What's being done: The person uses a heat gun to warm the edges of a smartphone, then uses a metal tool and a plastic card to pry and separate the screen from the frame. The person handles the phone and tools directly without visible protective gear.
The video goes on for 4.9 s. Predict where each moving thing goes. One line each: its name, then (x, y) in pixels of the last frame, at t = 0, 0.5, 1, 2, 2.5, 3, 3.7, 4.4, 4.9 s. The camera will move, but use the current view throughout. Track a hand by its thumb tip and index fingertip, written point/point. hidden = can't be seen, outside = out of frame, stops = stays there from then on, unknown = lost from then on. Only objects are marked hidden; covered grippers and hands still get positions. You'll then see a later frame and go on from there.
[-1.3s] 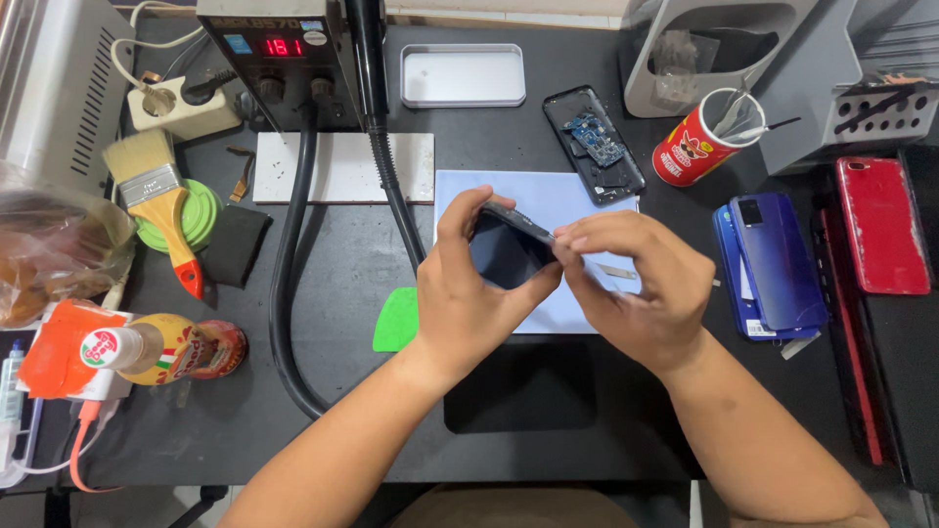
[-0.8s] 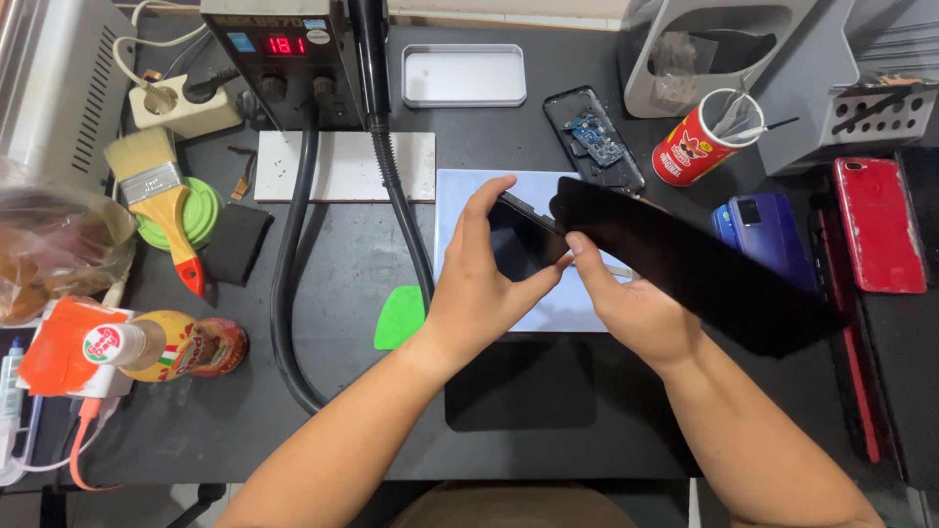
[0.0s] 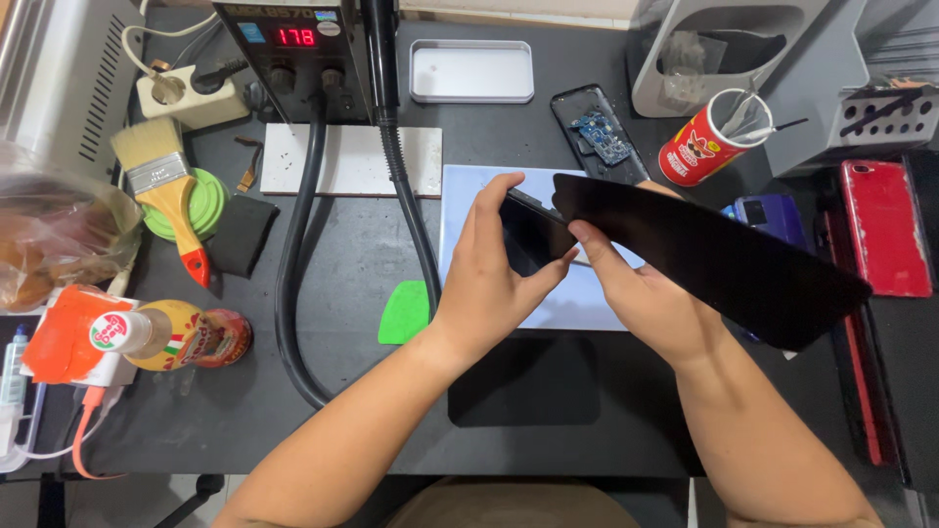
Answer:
black smartphone: (534, 233) (531, 232) (529, 235) (527, 234) (524, 235) (521, 233) (517, 233) stops
flexible black plastic sheet: (709, 260) (710, 274) (701, 289) (680, 301) (670, 303) (683, 296) (695, 281) (676, 295) (680, 283)
left hand: (566, 258)/(515, 174) (565, 255)/(511, 173) (563, 257)/(507, 175) (562, 256)/(505, 176) (562, 256)/(501, 177) (564, 250)/(497, 171) (560, 253)/(494, 177) stops
right hand: (576, 228)/(581, 208) (578, 231)/(582, 207) (579, 232)/(575, 215) (575, 233)/(571, 221) (572, 233)/(566, 224) (572, 229)/(572, 219) (564, 230)/(560, 214) (564, 239)/(562, 226) (561, 245)/(559, 226)

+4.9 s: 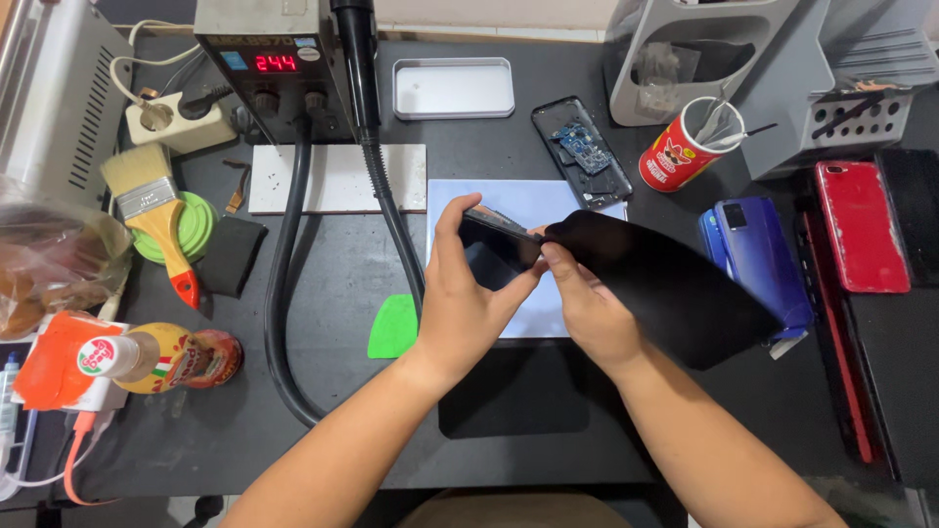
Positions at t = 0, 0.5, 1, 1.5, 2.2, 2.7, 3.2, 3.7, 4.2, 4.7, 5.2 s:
black smartphone: (499, 246) (499, 249) (498, 248) (503, 247) (508, 247) (502, 247) (504, 249) (506, 248) (490, 252) stops
flexible black plastic sheet: (665, 287) (676, 281) (659, 294) (665, 290) (667, 299) (665, 288) (652, 302) (668, 293) (629, 305) (630, 291) (609, 275)
left hand: (540, 265)/(474, 194) (541, 268)/(473, 196) (538, 265)/(472, 194) (542, 267)/(476, 193) (548, 268)/(480, 193) (539, 266)/(476, 195) (535, 272)/(477, 198) (539, 272)/(479, 200) (534, 269)/(469, 203) (525, 268)/(453, 204) (527, 266)/(476, 207)
right hand: (548, 253)/(544, 235) (550, 252)/(548, 242) (544, 253)/(540, 241) (554, 251)/(553, 234) (548, 238)/(556, 232) (548, 244)/(553, 231) (553, 252)/(551, 245) (555, 253)/(560, 236) (534, 265)/(541, 247) (665, 367)/(686, 247) (586, 344)/(632, 306)

